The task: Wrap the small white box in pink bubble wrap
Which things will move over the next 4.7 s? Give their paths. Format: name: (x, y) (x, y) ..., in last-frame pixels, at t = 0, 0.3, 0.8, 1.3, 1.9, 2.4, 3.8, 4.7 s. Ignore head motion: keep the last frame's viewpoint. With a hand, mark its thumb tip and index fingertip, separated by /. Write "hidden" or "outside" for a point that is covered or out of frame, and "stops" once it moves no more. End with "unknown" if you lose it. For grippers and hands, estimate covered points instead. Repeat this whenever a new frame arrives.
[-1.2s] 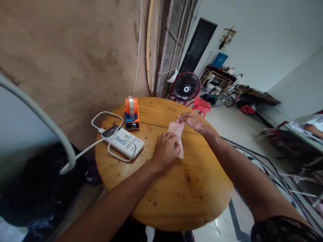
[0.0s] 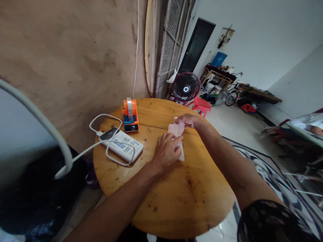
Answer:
pink bubble wrap sheet: (177, 135) (176, 136) (176, 136) (176, 136) (177, 136) (179, 139) (178, 152) (181, 152)
left hand: (177, 147)/(182, 139) (177, 147)/(177, 145) (177, 147)/(176, 145) (177, 147)/(176, 145) (177, 146)/(177, 145) (177, 146)/(170, 131) (171, 147)/(172, 141) (173, 156)/(172, 159)
right hand: (174, 122)/(176, 122) (175, 124)/(177, 122) (176, 121)/(176, 123) (176, 121)/(177, 123) (180, 114)/(181, 122) (190, 119)/(188, 128) (195, 142)/(189, 148) (198, 141)/(192, 147)

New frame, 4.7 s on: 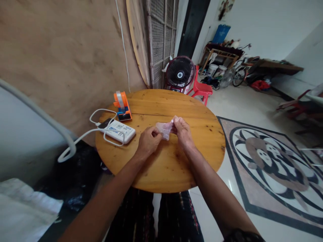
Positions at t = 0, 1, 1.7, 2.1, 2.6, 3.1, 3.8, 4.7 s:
pink bubble wrap sheet: (165, 130) (162, 132) (163, 131) (163, 131) (168, 122) (166, 122) (168, 123) (163, 126)
left hand: (160, 135)/(159, 137) (158, 136)/(158, 138) (158, 139)/(165, 126) (163, 137)/(167, 126) (166, 127)/(169, 119) (169, 126)/(167, 120) (169, 128)/(168, 125) (165, 123)/(164, 125)
right hand: (175, 117)/(174, 124) (168, 134)/(163, 136) (164, 142)/(159, 141) (166, 139)/(161, 137) (174, 114)/(171, 120) (171, 113)/(170, 119) (172, 111)/(171, 117) (167, 121)/(163, 122)

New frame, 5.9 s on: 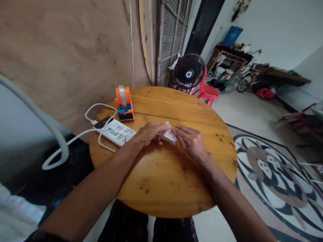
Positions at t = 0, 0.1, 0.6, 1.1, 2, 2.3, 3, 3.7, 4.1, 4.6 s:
pink bubble wrap sheet: (169, 134) (169, 134) (168, 132) (174, 127) (175, 130) (174, 131) stops
small white box with red print: (170, 136) (170, 136) (168, 133) (174, 129) (175, 132) (174, 131) (175, 134) (174, 133) stops
left hand: (169, 128)/(169, 132) (169, 128)/(169, 132) (168, 126)/(167, 131) (171, 125)/(171, 124) (172, 127)/(172, 118) (172, 126)/(173, 125) (166, 131)/(168, 125) (169, 139)/(173, 130) (169, 139)/(171, 121) (168, 138)/(171, 128)
right hand: (177, 134)/(169, 130) (177, 134)/(169, 130) (175, 136)/(168, 129) (188, 126)/(184, 118) (182, 128)/(176, 122) (181, 127)/(176, 125) (176, 142)/(176, 124) (176, 142)/(174, 125) (178, 143)/(177, 123) (176, 140)/(176, 124)

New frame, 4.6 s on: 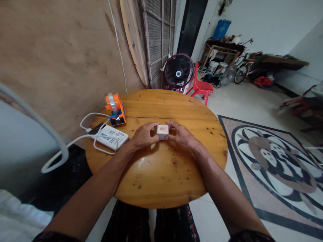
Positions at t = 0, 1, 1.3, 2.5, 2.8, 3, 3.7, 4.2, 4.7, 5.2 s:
left hand: (158, 137)/(161, 127) (154, 141)/(162, 123) (156, 140)/(164, 128) (156, 142)/(165, 129) (156, 139)/(164, 126) (157, 141)/(165, 130) (159, 141)/(165, 130) (159, 142)/(166, 129) (160, 142)/(163, 133) (160, 140)/(164, 128)
right hand: (166, 138)/(165, 123) (167, 141)/(165, 125) (165, 143)/(164, 126) (167, 141)/(161, 131) (169, 138)/(162, 129) (168, 140)/(163, 131) (168, 143)/(164, 134) (168, 144)/(164, 130) (167, 143)/(166, 137) (168, 138)/(163, 132)

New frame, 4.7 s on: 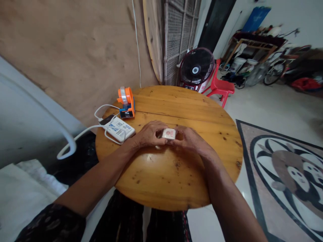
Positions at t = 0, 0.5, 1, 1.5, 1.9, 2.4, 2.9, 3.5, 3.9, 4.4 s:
small white box with red print: (169, 134) (169, 132) (170, 128) (170, 132) (171, 133) (169, 135) (171, 135) (171, 139) (170, 139) (168, 144)
left hand: (165, 140)/(169, 131) (165, 138)/(170, 126) (164, 134)/(170, 122) (164, 139)/(172, 124) (166, 139)/(172, 128) (165, 140)/(172, 129) (165, 140)/(172, 126) (170, 140)/(173, 121) (170, 145)/(172, 122) (169, 139)/(174, 122)
right hand: (171, 142)/(172, 136) (173, 137)/(169, 130) (174, 134)/(170, 124) (171, 139)/(168, 126) (170, 141)/(167, 129) (171, 133)/(171, 131) (174, 128)/(172, 129) (175, 126)/(175, 128) (183, 120)/(183, 122) (191, 114)/(190, 119)

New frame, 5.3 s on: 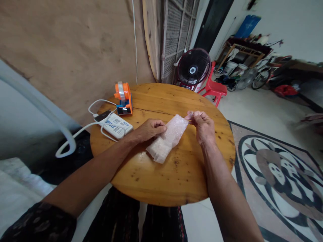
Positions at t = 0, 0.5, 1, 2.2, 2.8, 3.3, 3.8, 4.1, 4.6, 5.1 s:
pink bubble wrap sheet: (168, 138) (164, 131) (167, 131) (171, 130) (170, 131) (170, 126) (171, 127) (168, 124) stops
small white box with red print: (159, 149) (158, 142) (163, 140) (163, 139) (162, 139) (166, 134) stops
left hand: (167, 130)/(165, 132) (162, 121)/(157, 125) (161, 120)/(158, 124) (165, 129)/(166, 129) (164, 129)/(162, 133) (154, 115)/(153, 119) (163, 124)/(161, 121) (155, 114)/(153, 119) (157, 116)/(155, 116) (156, 113)/(154, 120)
right hand: (194, 112)/(193, 116) (183, 120)/(185, 124) (183, 125)/(180, 121) (183, 118)/(182, 121) (179, 119)/(179, 120) (187, 122)/(188, 118) (187, 120)/(187, 118) (190, 118)/(191, 119) (190, 118)/(190, 117) (187, 112)/(185, 117)

